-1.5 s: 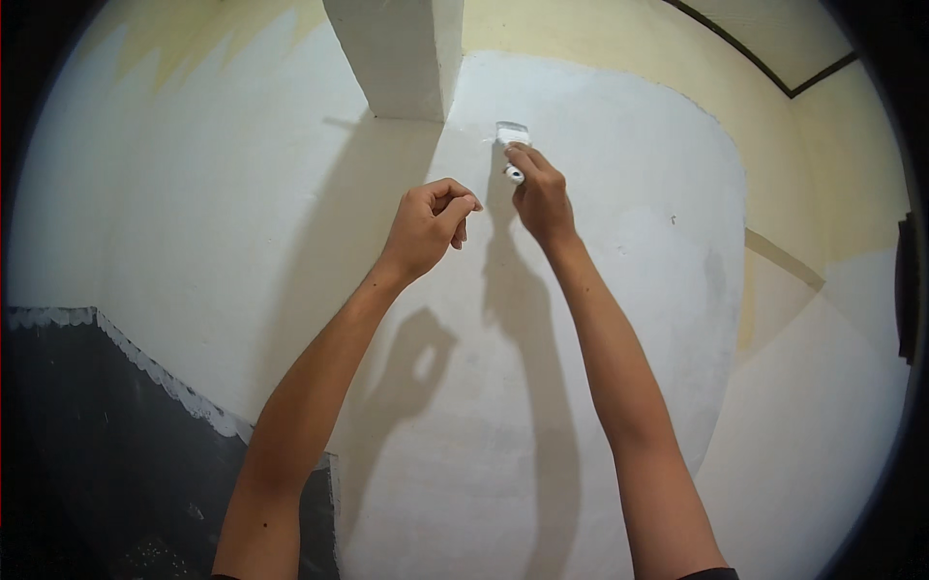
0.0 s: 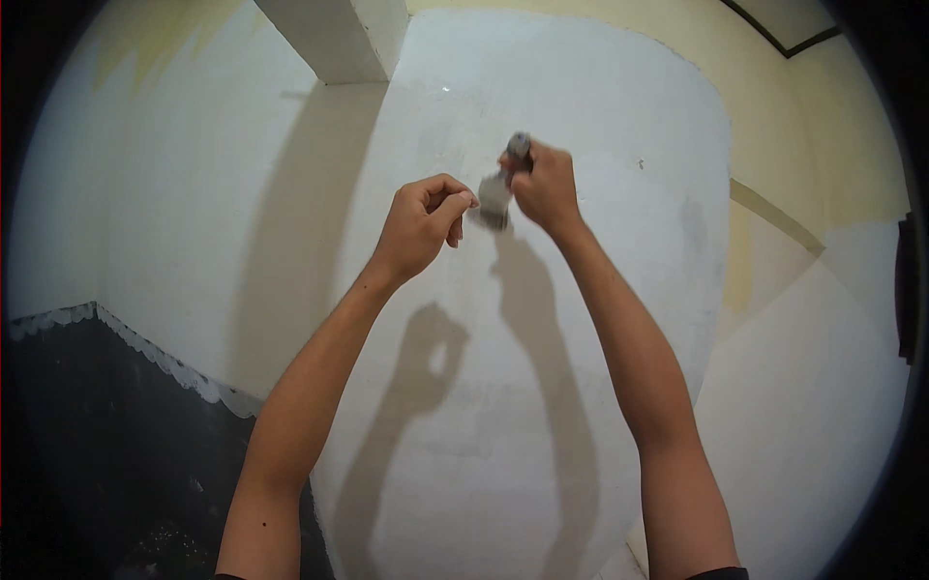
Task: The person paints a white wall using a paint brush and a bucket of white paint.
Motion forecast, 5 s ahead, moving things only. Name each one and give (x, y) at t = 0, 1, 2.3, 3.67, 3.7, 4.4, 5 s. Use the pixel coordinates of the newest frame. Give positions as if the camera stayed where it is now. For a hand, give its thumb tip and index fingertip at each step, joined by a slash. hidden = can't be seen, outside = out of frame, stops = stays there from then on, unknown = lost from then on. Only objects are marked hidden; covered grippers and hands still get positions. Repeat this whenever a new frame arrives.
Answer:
paint brush with blue and white handle: (502, 181) (512, 531) outside outside outside outside outside
left hand: (465, 196)/(472, 211) (513, 534)/(519, 539) outside outside outside outside outside
right hand: (518, 169)/(509, 161) (529, 545)/(523, 539) outside outside outside outside outside

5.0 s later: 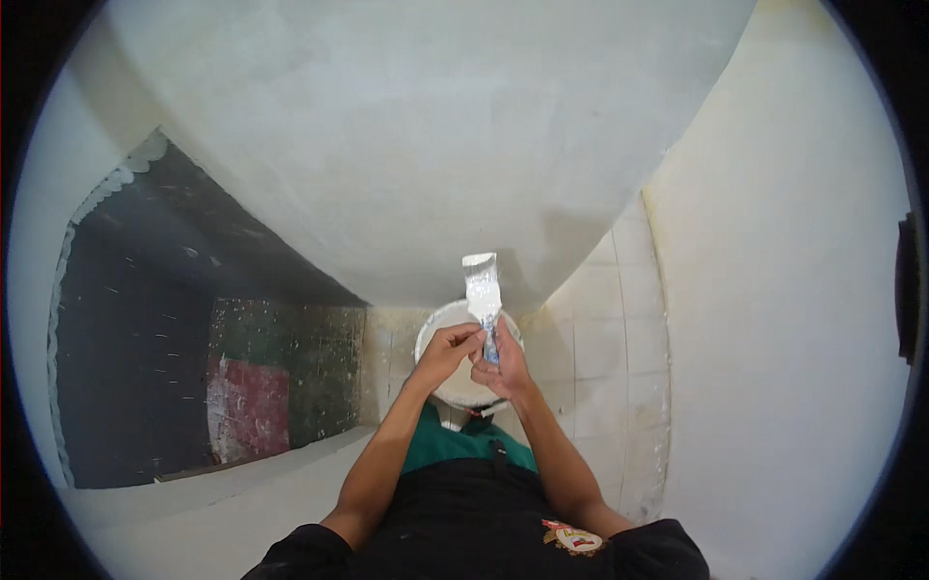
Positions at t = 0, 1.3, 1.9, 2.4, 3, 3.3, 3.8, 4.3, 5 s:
paint brush with blue and white handle: (486, 312) outside hidden (193, 24) (187, 1) outside (188, 62) hidden outside
left hand: (482, 334)/(490, 339) outside unknown
right hand: (503, 318)/(479, 347) (421, 32)/outside unknown

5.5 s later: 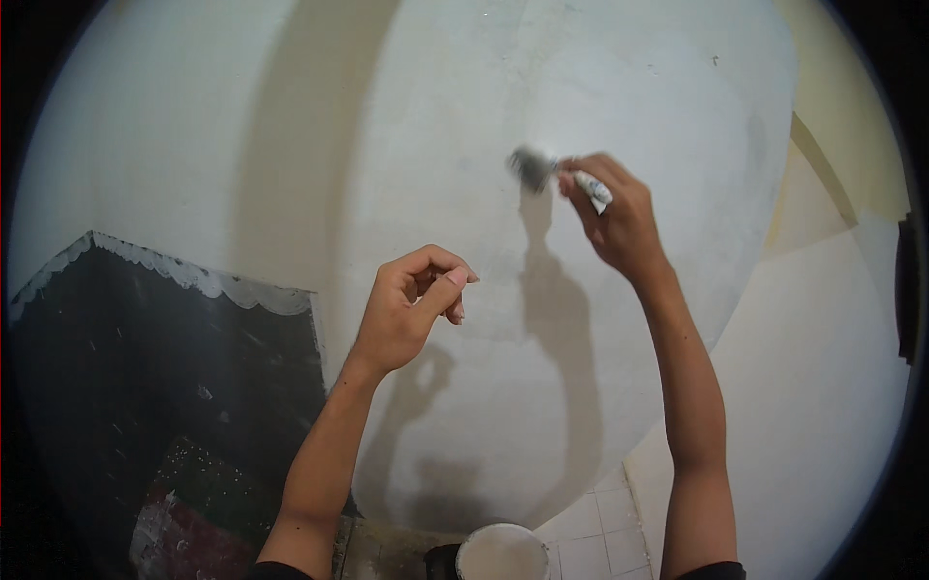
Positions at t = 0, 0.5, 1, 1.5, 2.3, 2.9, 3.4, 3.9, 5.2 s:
paint brush with blue and white handle: (556, 171) (530, 303) (594, 30) outside outside (565, 448) (581, 571) (566, 579) outside
white paint bucket with wire handle: (502, 558) (502, 558) (502, 558) (502, 558) (502, 558) (502, 558) (502, 558) (497, 564) outside
left hand: (462, 272)/(472, 284) (519, 272)/(522, 285) (562, 46)/(561, 63) (569, 5)/(561, 17) (577, 8)/(577, 23) (584, 443)/(587, 447) (533, 562)/(524, 562) outside outside
right hand: (565, 189)/(566, 177) (543, 319)/(526, 298) (591, 39)/(590, 33) (595, 17)/outside (601, 30)/(595, 3) (582, 469)/(577, 461) (599, 577)/(589, 575) outside outside

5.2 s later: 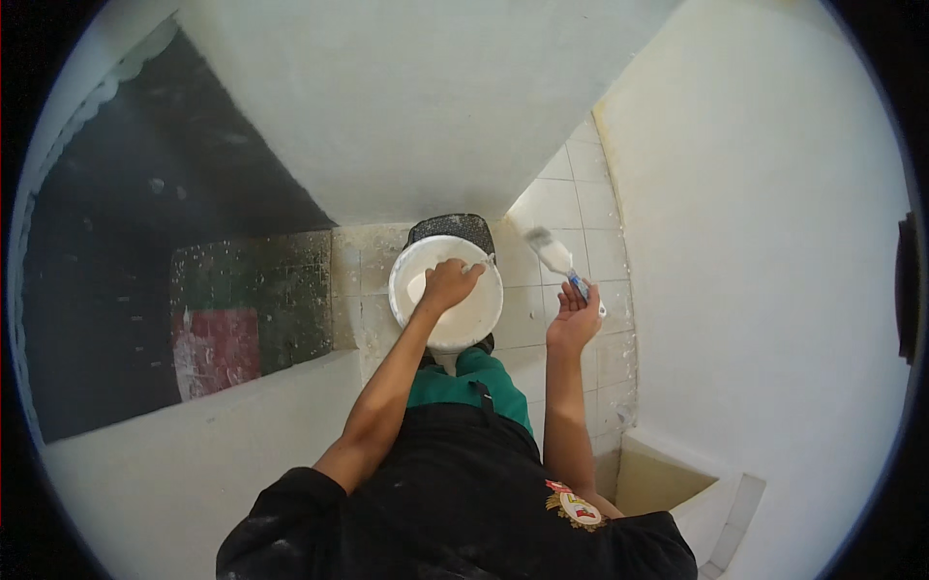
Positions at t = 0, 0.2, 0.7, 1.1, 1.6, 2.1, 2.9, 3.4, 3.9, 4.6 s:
paint brush with blue and white handle: (566, 270) (577, 313) (580, 331) (629, 288) (770, 220) (695, 215) (673, 252) (674, 262) (701, 252) (689, 224)
white paint bucket with wire handle: (446, 293) (449, 299) (552, 276) (636, 251) (755, 220) (694, 221) (678, 263) stops
left hand: (479, 269)/(464, 275) (501, 282)/(483, 304) (573, 253)/(560, 288) (667, 179)/(661, 215) (820, 148)/(810, 185) (801, 163)/(789, 190) (737, 153)/(748, 168) (736, 148)/(738, 165) (743, 148)/(740, 165) (730, 165)/(724, 182)
right hand: (596, 287)/(583, 280) (601, 332)/(591, 325) (602, 350)/(594, 347) (632, 301)/(629, 302) (766, 210)/(760, 226) (699, 208)/(693, 231) (672, 239)/(667, 262) (679, 260)/(672, 279) (682, 262)/(674, 275) (675, 210)/(680, 242)

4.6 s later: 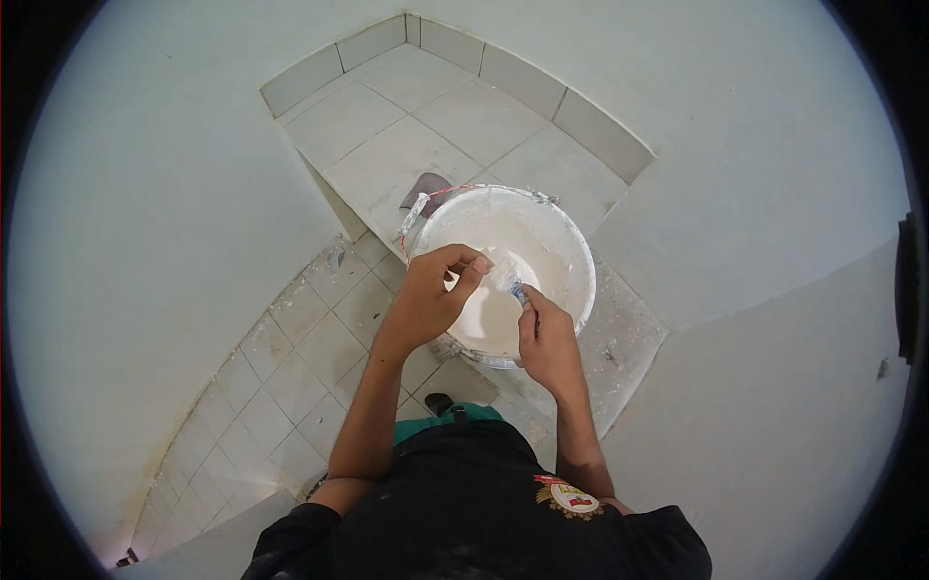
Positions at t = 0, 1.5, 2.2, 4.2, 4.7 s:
paint brush with blue and white handle: (515, 287) (474, 248) outside hidden hidden
left hand: (480, 266)/(485, 266) (429, 304)/(435, 300) outside unknown
right hand: (528, 306)/(527, 290) (488, 286)/(463, 298) outside unknown

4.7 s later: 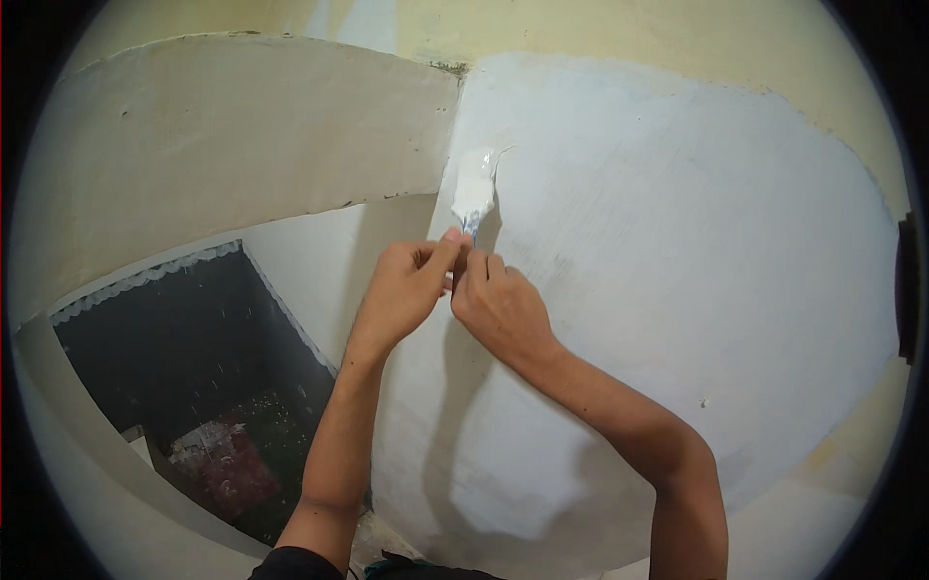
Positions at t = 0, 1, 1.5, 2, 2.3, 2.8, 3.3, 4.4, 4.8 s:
paint brush with blue and white handle: (470, 220) (696, 239) (685, 212) (782, 284) (668, 214) (574, 120) (756, 201) (812, 178) (842, 233)
left hand: (453, 228)/(465, 257) (458, 223)/(475, 271) (646, 336)/(633, 373) (697, 371)/(675, 404) (664, 328)/(646, 363) (615, 196)/(609, 219) (791, 281)/(779, 287) (838, 365)/(830, 372) (848, 367)/(837, 378)
right hand: (481, 281)/(476, 251) (738, 256)/(722, 259) (734, 235)/(709, 251) (820, 330)/(803, 308) (707, 273)/(697, 243) (608, 125)/(603, 128) (793, 224)/(787, 226) (834, 221)/(838, 202) (858, 290)/(867, 255)

